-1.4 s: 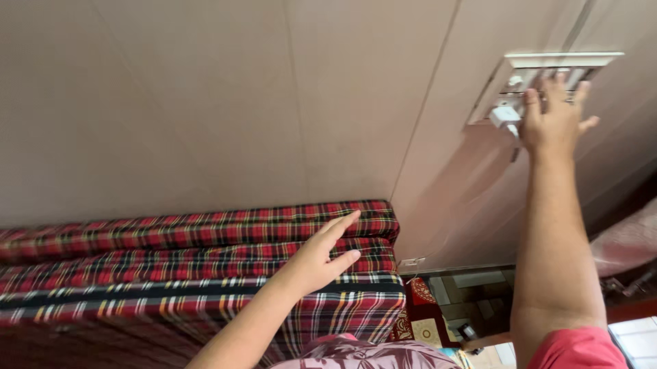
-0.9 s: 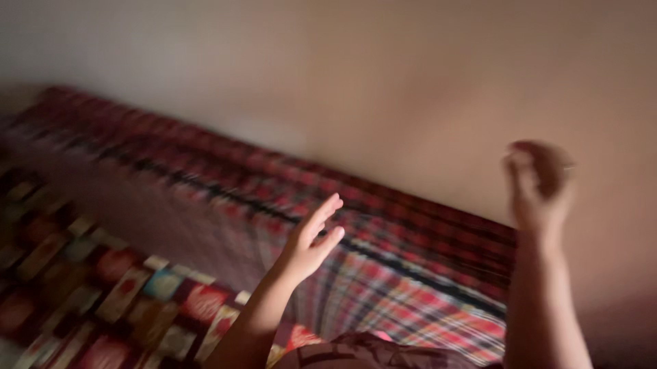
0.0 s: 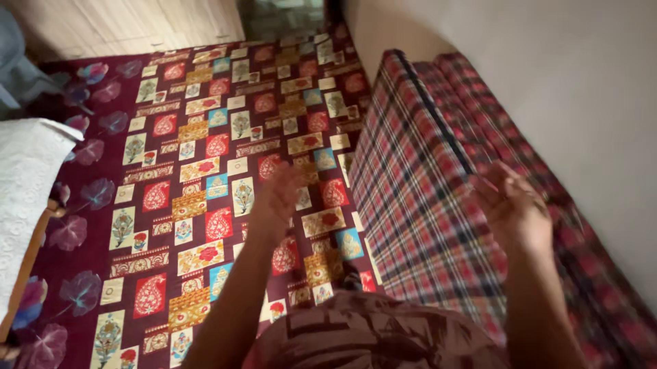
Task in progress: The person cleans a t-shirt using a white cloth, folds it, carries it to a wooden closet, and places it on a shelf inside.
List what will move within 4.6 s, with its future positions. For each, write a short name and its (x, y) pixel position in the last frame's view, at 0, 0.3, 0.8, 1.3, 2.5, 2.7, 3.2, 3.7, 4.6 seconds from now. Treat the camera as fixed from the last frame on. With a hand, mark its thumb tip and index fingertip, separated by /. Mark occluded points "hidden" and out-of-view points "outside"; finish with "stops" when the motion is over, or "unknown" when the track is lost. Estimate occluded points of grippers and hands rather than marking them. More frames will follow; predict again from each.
left hand: (274, 178)/(288, 167) (238, 110)/(251, 103) (213, 27)/(226, 27) outside outside outside outside outside outside
right hand: (513, 181)/(497, 167) (437, 77)/(425, 72) outside outside outside outside outside outside outside

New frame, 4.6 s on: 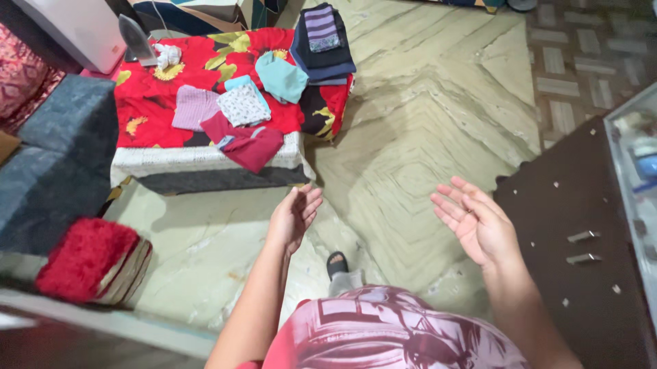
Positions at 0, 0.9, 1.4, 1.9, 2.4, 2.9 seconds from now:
left hand: (295, 190)/(312, 187) (334, 43)/(341, 46) (340, 43)/(342, 44) (325, 52)/(327, 54) (329, 51)/(330, 50) (329, 52)/(330, 57)
right hand: (469, 197)/(455, 181) (428, 5)/(419, 2) outside outside outside outside

